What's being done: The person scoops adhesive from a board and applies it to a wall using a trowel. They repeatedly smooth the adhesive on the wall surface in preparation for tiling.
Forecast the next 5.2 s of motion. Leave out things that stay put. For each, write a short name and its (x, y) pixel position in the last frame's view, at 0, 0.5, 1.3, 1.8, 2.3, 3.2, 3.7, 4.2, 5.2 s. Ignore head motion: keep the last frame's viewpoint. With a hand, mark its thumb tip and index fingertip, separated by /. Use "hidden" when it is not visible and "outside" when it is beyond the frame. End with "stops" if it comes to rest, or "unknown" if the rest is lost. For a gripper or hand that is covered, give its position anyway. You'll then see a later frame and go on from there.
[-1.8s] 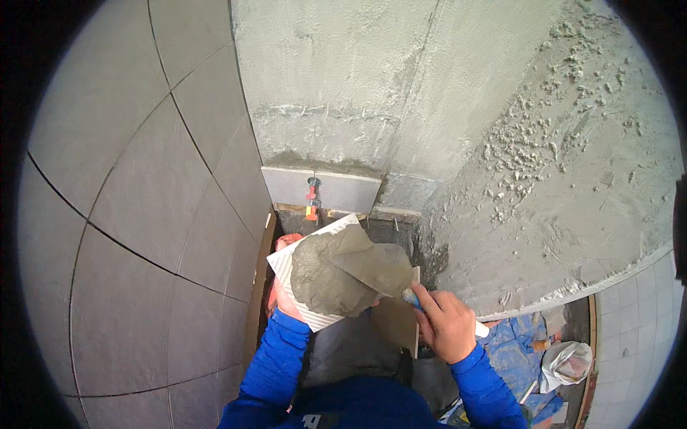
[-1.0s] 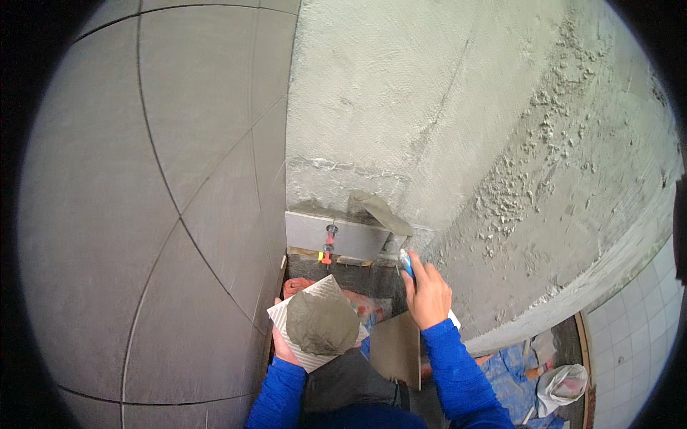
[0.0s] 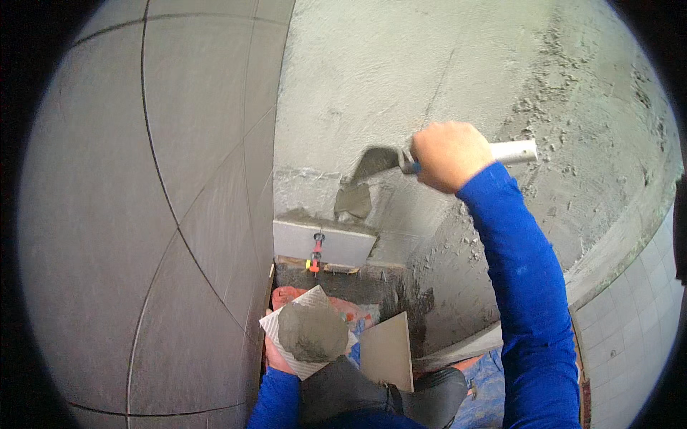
pointed trowel with blue and white handle: (413, 166) (382, 188) (407, 299) (385, 354) (369, 348) (331, 265) (322, 240) (338, 169) (314, 236)
square ribbed board holding adhesive: (308, 332) (311, 331) (314, 304) (321, 297) (318, 296) (286, 346) (300, 352) (295, 350) (288, 356)
left hand: (264, 312)/(302, 300) (268, 312)/(305, 301) (290, 291)/(320, 273) (295, 281)/(325, 264) (287, 288)/(310, 268) (316, 345)/(298, 324) (327, 353)/(307, 326) (278, 339)/(291, 330) (277, 338)/(293, 331)
right hand: (426, 170)/(429, 163) (385, 195)/(388, 184) (406, 315)/(396, 313) (395, 356)/(370, 362) (377, 348)/(360, 370) (332, 259)/(317, 271) (305, 233)/(302, 240) (332, 145)/(324, 147) (304, 224)/(301, 228)

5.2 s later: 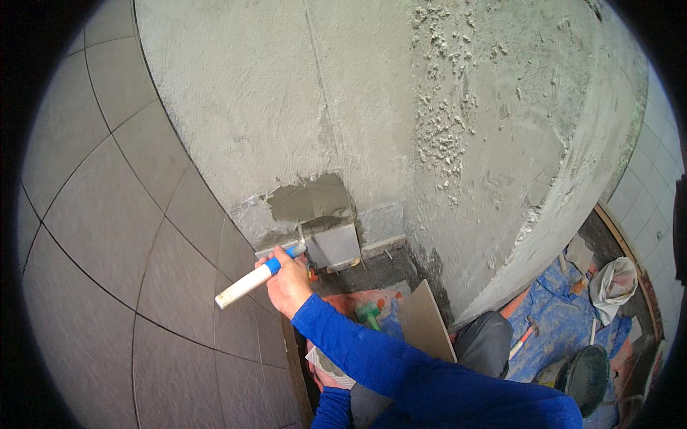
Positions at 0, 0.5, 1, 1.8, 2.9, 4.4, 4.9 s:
pointed trowel with blue and white handle: (292, 251) (286, 224) (282, 203) (410, 299) (390, 266) (322, 183) (327, 190)
square ribbed board holding adhesive: (331, 365) (336, 358) (338, 357) (319, 328) (354, 331) (346, 349) (347, 347)
left hand: (315, 353)/(327, 340) (316, 352)/(325, 339) (318, 347)/(328, 331) (291, 325)/(311, 301) (309, 325)/(334, 302) (319, 345)/(334, 331) (322, 340)/(337, 328)
right hand: (277, 245)/(277, 250) (278, 209)/(272, 217) (268, 190)/(261, 198) (420, 321)/(415, 297) (402, 283)/(396, 259) (322, 190)/(324, 183) (329, 200)/(327, 184)

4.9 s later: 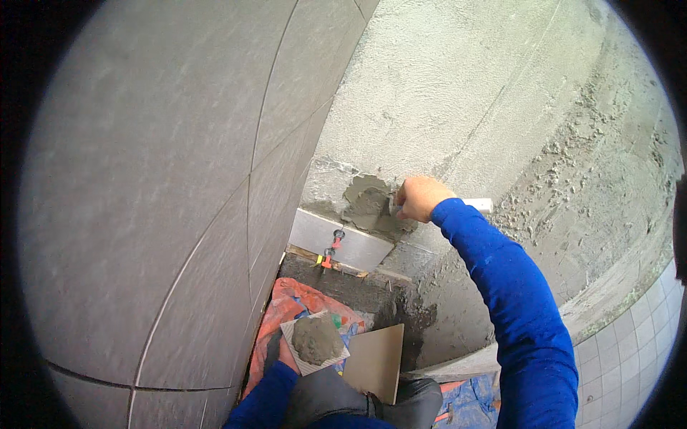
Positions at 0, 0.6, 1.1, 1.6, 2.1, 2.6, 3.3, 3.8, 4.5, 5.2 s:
pointed trowel with blue and white handle: (403, 206) (418, 219) (395, 228) (412, 310) (379, 350) (368, 339) (367, 339) (378, 308) (381, 218) (333, 233)
square ribbed board holding adhesive: (316, 341) (313, 341) (313, 342) (319, 302) (335, 269) (341, 277) (337, 278) (325, 313) (302, 343) (286, 342)
left hand: (296, 322)/(317, 320) (294, 321)/(320, 319) (293, 320)/(321, 317) (288, 284)/(314, 275) (294, 261)/(328, 239) (301, 265)/(342, 249) (299, 259)/(334, 250) (306, 290)/(335, 284) (282, 326)/(302, 317) (277, 323)/(290, 318)
right hand: (401, 216)/(404, 202) (419, 238)/(424, 224) (399, 238)/(403, 229) (415, 323)/(405, 315) (387, 352)/(362, 359) (378, 341)/(357, 357) (373, 343)/(353, 356) (384, 319)/(359, 322) (367, 219)/(376, 225) (320, 235)/(329, 241)

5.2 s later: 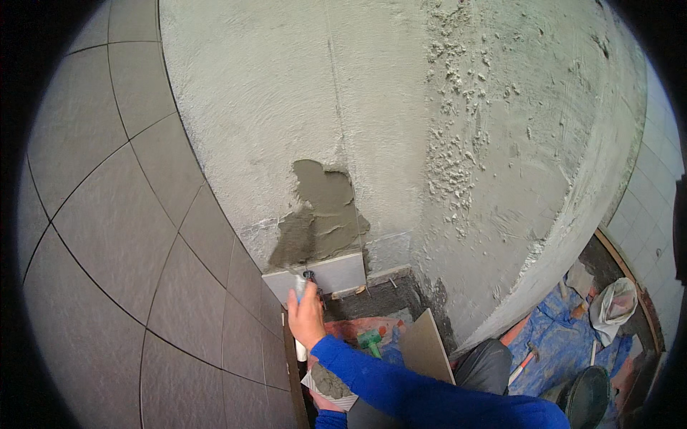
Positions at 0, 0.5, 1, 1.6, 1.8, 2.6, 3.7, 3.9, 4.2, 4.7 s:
pointed trowel with blue and white handle: (299, 279) (303, 210) (294, 253) (404, 363) (390, 354) (403, 239) (401, 234) (395, 248) (380, 237) (408, 241)
square ribbed board holding adhesive: (331, 383) (332, 381) (340, 372) (319, 344) (332, 344) (344, 367) stops
left hand: (313, 373)/(323, 362) (314, 375)/(320, 361) (311, 363)/(335, 344) (277, 348)/(301, 322) (291, 340)/(314, 326) (316, 358)/(345, 342) (318, 362)/(345, 350) (318, 364)/(343, 351) (322, 360)/(342, 349) (317, 360)/(341, 345)
right hand: (289, 288)/(301, 287) (285, 207)/(288, 220) (296, 267)/(306, 255) (409, 377)/(406, 356) (400, 367)/(392, 348) (396, 256)/(407, 240) (405, 241)/(398, 242) (396, 256)/(398, 255) (382, 246)/(390, 239) (407, 246)/(402, 249)

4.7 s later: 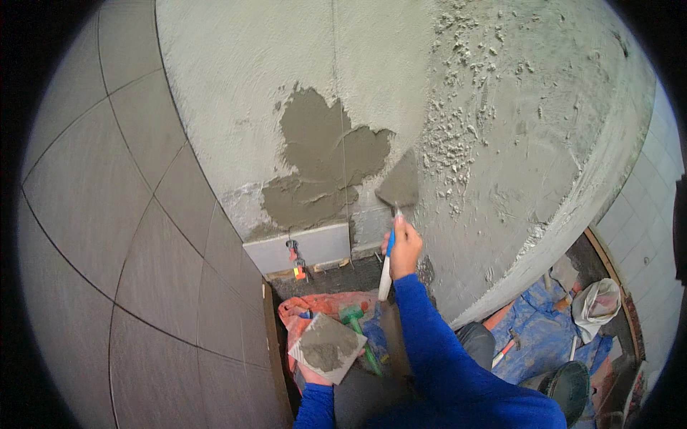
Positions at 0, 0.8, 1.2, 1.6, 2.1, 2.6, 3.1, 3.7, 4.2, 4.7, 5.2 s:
pointed trowel with blue and white handle: (397, 214) (379, 334) (379, 311) (387, 249) (373, 245) (376, 232) (392, 242) (381, 219) (379, 244) (377, 233) (391, 321)
square ribbed board holding adhesive: (327, 347) (317, 330) (332, 335) (327, 352) (329, 354) (329, 353) (329, 355) (329, 354) (331, 351) (332, 350) (325, 330)
left hand: (298, 335)/(323, 320) (274, 323)/(299, 307) (284, 331)/(308, 312) (291, 342)/(307, 326) (292, 340)/(310, 322) (292, 334)/(317, 319) (288, 351)/(309, 335) (295, 341)/(317, 326) (304, 341)/(313, 328) (302, 343)/(312, 327) (282, 328)/(302, 311)
right hand: (396, 220)/(390, 222) (388, 351)/(387, 334) (384, 322)/(389, 304) (381, 259)/(391, 252) (369, 255)/(376, 248) (377, 240)/(379, 239) (390, 250)/(388, 250) (384, 227)/(377, 230) (376, 253)/(386, 247) (379, 241)/(380, 240) (394, 335)/(397, 322)

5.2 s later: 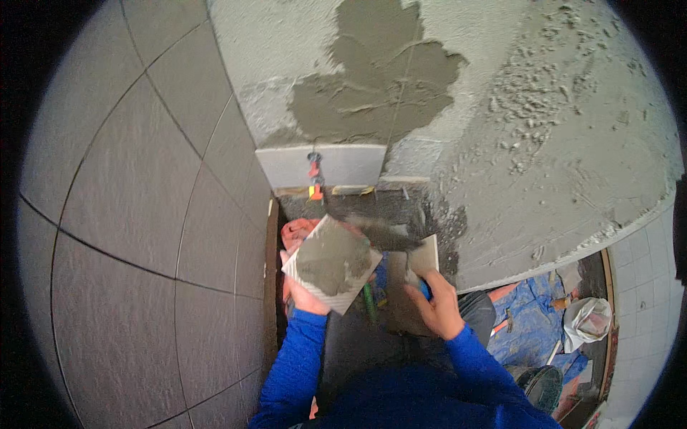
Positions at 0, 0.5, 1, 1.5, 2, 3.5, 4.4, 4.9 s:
pointed trowel with blue and white handle: (409, 270) (391, 294) (424, 213) (400, 185) (406, 179) (422, 173) (386, 179) (421, 117)
square ribbed board holding adhesive: (332, 264) (331, 257) (343, 282) (336, 295) (329, 298) (333, 296) (310, 295) (323, 289)
left hand: (284, 253)/(310, 237) (281, 247)/(316, 226) (301, 263)/(330, 248) (297, 275)/(311, 254) (292, 277)/(304, 258) (291, 273)/(313, 253) (269, 286)/(304, 262) (285, 274)/(312, 254)
right hand: (409, 286)/(415, 273) (398, 312)/(399, 290) (411, 226)/(424, 215) (395, 196)/(400, 190) (407, 191)/(407, 187) (423, 181)/(417, 182) (402, 169)/(380, 180) (432, 117)/(403, 134)

